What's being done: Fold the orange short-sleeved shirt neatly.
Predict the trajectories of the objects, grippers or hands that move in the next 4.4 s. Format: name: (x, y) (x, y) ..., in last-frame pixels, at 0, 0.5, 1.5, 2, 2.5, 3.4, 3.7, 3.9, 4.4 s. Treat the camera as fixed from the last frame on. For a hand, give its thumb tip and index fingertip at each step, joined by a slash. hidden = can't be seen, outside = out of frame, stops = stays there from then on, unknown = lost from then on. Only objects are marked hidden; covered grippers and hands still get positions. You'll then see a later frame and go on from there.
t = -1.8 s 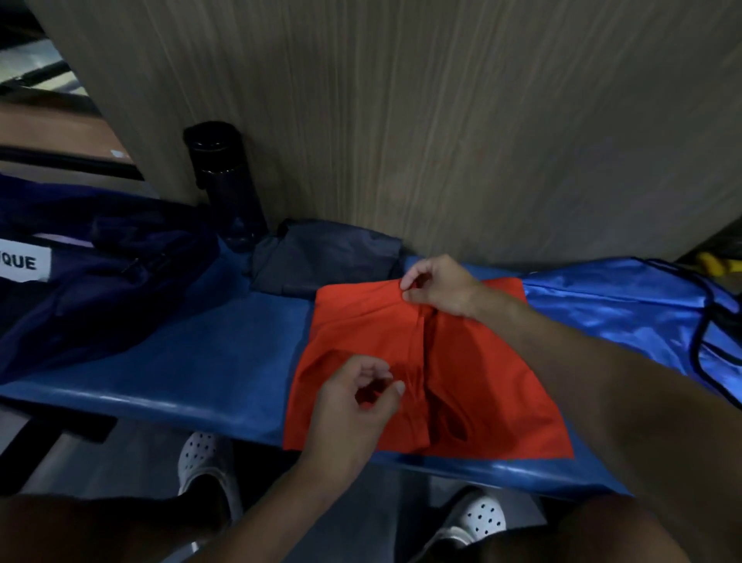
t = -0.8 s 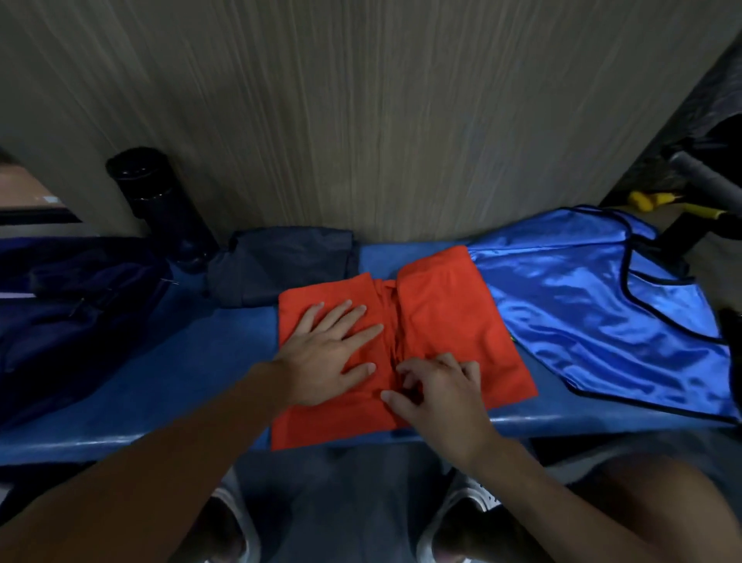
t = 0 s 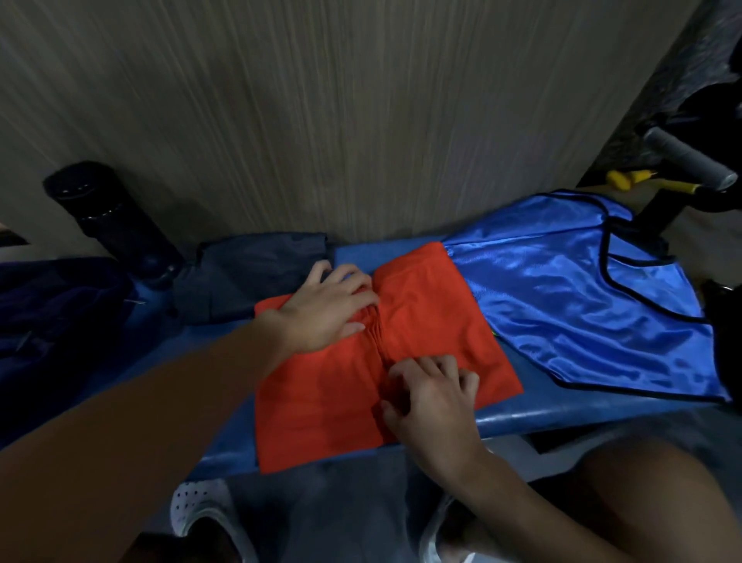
orange short-sleeved shirt: (383, 354) (381, 352) (427, 314) (380, 337) (369, 350) (398, 378) stops
left hand: (364, 324)/(377, 301) (407, 300)/(420, 267) (444, 222)/(439, 209) (332, 293)/(343, 281) (316, 329)/(337, 303) (357, 319)/(356, 315) (351, 315)/(350, 315) (347, 311)/(339, 319) (379, 329)/(382, 313)
right hand: (377, 403)/(387, 377) (420, 370)/(426, 355) (526, 283)/(530, 276) (423, 373)/(417, 352) (385, 380)/(396, 366) (445, 346)/(445, 317) (459, 328)/(457, 311) (461, 325)/(456, 317) (429, 342)/(438, 319)

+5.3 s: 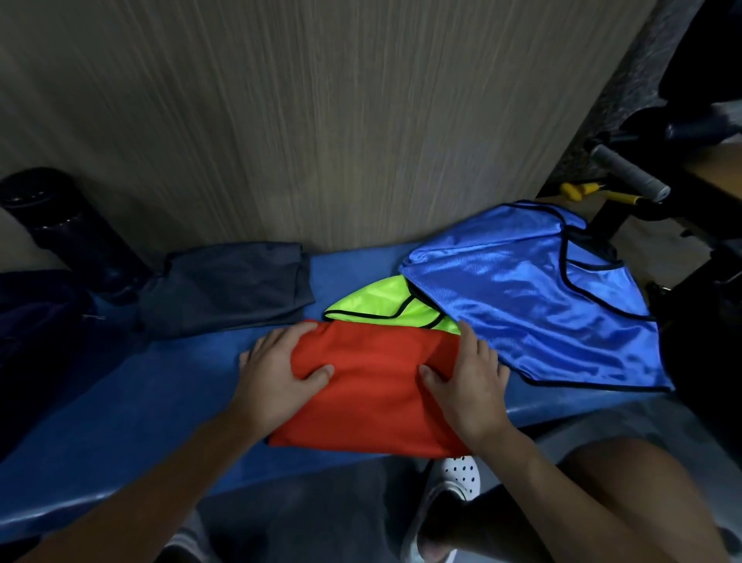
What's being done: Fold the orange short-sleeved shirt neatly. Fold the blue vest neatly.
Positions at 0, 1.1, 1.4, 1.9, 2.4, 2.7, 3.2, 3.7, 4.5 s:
orange short-sleeved shirt: (373, 389) (377, 393) (348, 377) (246, 282) (251, 287) (249, 287) (226, 296) stops
blue satin vest with black trim: (539, 298) (539, 298) (539, 298) (539, 298) (539, 298) (539, 298) (539, 298) (498, 306) (434, 267)
left hand: (332, 368)/(318, 327) (327, 383)/(330, 340) (292, 367)/(291, 322) (180, 259)/(173, 224) (223, 293)/(213, 259) (220, 291)/(215, 255) (382, 271)/(375, 251) (459, 296)/(459, 291) (376, 128)/(380, 132)
right hand: (422, 363)/(465, 318) (431, 371)/(440, 317) (402, 346)/(415, 289) (280, 257)/(300, 209) (253, 290)/(260, 256) (255, 292)/(261, 260) (444, 288)/(451, 280) (547, 312)/(553, 290) (544, 176)/(547, 151)

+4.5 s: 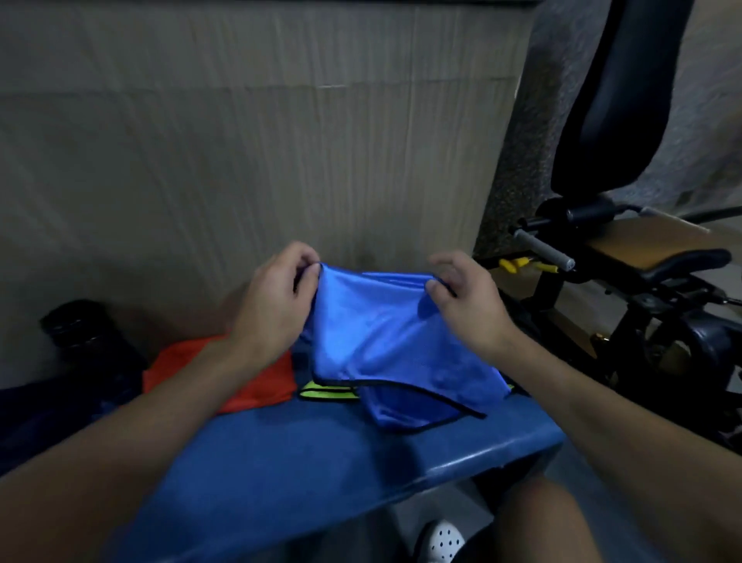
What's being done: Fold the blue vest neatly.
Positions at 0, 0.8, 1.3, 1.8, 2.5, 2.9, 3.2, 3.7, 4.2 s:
blue satin vest with black trim: (394, 342) (327, 367) (317, 336) (313, 359) (301, 364) (281, 356) (283, 363) (270, 370) (258, 374)
left hand: (314, 266)/(317, 269) (227, 299)/(228, 306) (229, 269)/(227, 268) (243, 263)/(249, 252) (247, 249)/(250, 254) (195, 229)/(196, 232) (200, 231)/(220, 238) (134, 209)/(127, 207) (106, 217)/(104, 215)
right hand: (428, 282)/(425, 268) (295, 305)/(290, 278) (298, 289)/(293, 269) (290, 232)/(291, 239) (291, 231)/(291, 193) (286, 264)/(286, 264) (251, 250)/(258, 252) (209, 278)/(238, 274) (175, 292)/(201, 293)

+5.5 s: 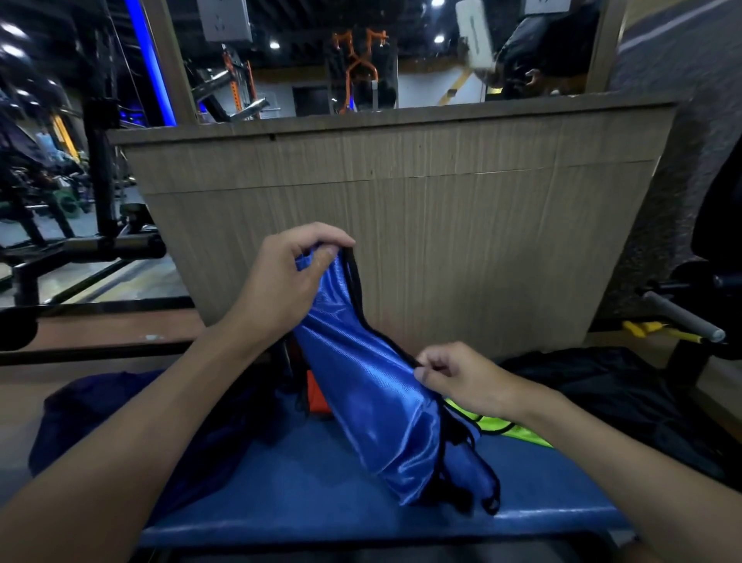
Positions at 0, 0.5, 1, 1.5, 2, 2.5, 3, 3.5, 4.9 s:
blue satin vest with black trim: (377, 395) (412, 389) (410, 398) (407, 390) (421, 424) (414, 424) (416, 422) (435, 412) (441, 406)
left hand: (332, 244)/(353, 238) (411, 323)/(395, 273) (379, 289)/(389, 283) (364, 289)/(374, 274) (409, 293)/(417, 266) (392, 298)/(380, 304) (400, 299)/(399, 291) (426, 328)/(422, 309) (390, 332)/(407, 331)
right hand: (413, 367)/(429, 381) (409, 309)/(418, 330) (413, 346)/(428, 354) (436, 322)/(437, 324) (411, 305)/(420, 257) (426, 298)/(426, 275) (454, 270)/(444, 272) (465, 251)/(463, 257) (494, 274)/(492, 271)

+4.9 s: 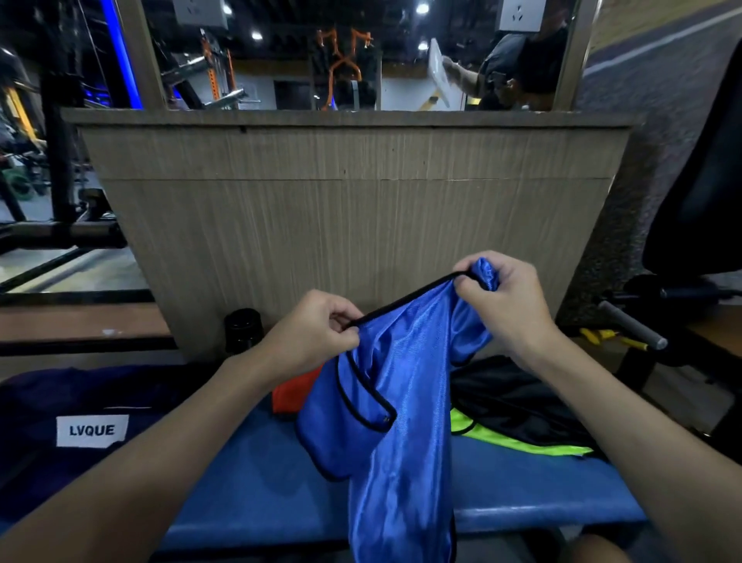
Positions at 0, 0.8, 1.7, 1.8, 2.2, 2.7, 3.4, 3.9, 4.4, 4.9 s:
blue satin vest with black trim: (400, 406) (420, 413) (420, 450) (416, 455) (388, 444) (385, 437) (401, 423) (408, 422) (407, 424) (414, 420)
left hand: (354, 332)/(371, 331) (353, 330)/(368, 329) (359, 276)/(368, 290) (364, 286)/(378, 288) (374, 303)/(370, 293) (387, 293)/(362, 289) (387, 333)/(371, 323) (379, 302)/(371, 304) (386, 302)/(381, 300) (386, 302)/(381, 300)
right hand: (456, 278)/(453, 275) (443, 284)/(449, 286) (456, 273)/(464, 294) (445, 277)/(462, 298) (412, 302)/(397, 307) (387, 318)/(394, 319) (411, 282)/(415, 290) (426, 293)/(439, 300) (438, 289)/(430, 309) (462, 296)/(441, 302)

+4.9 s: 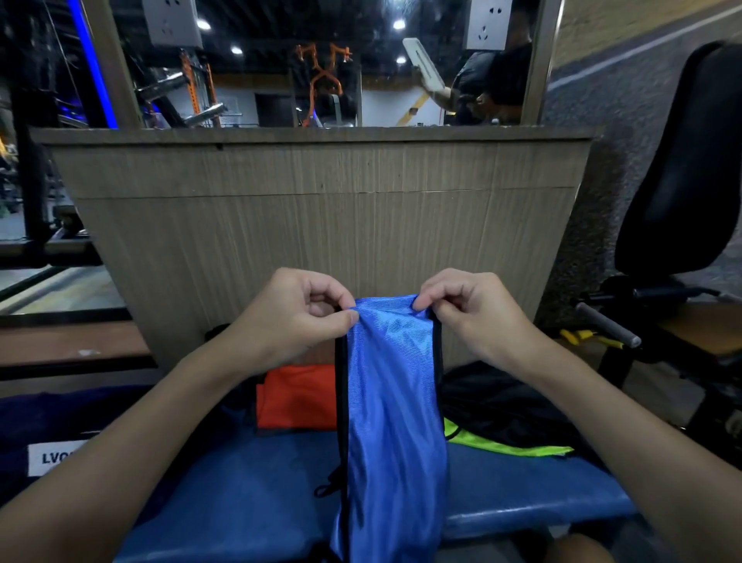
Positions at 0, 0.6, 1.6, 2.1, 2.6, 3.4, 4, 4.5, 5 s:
blue satin vest with black trim: (392, 430) (382, 430) (406, 424) (405, 426) (379, 431) (376, 420) (388, 345) (443, 410) (451, 422)
left hand: (360, 315)/(356, 312) (360, 316)/(349, 315) (344, 303)/(343, 290) (346, 295)/(350, 288) (358, 306)/(360, 290) (336, 354)/(343, 362) (442, 265)/(442, 264) (489, 370)/(489, 355) (499, 390)/(497, 385)
right hand: (437, 305)/(415, 312) (423, 313)/(410, 317) (425, 293)/(438, 283) (425, 290)/(425, 291) (385, 304)/(392, 312) (382, 272)/(385, 281) (511, 269)/(512, 277) (544, 359)/(545, 363) (522, 389)/(532, 380)

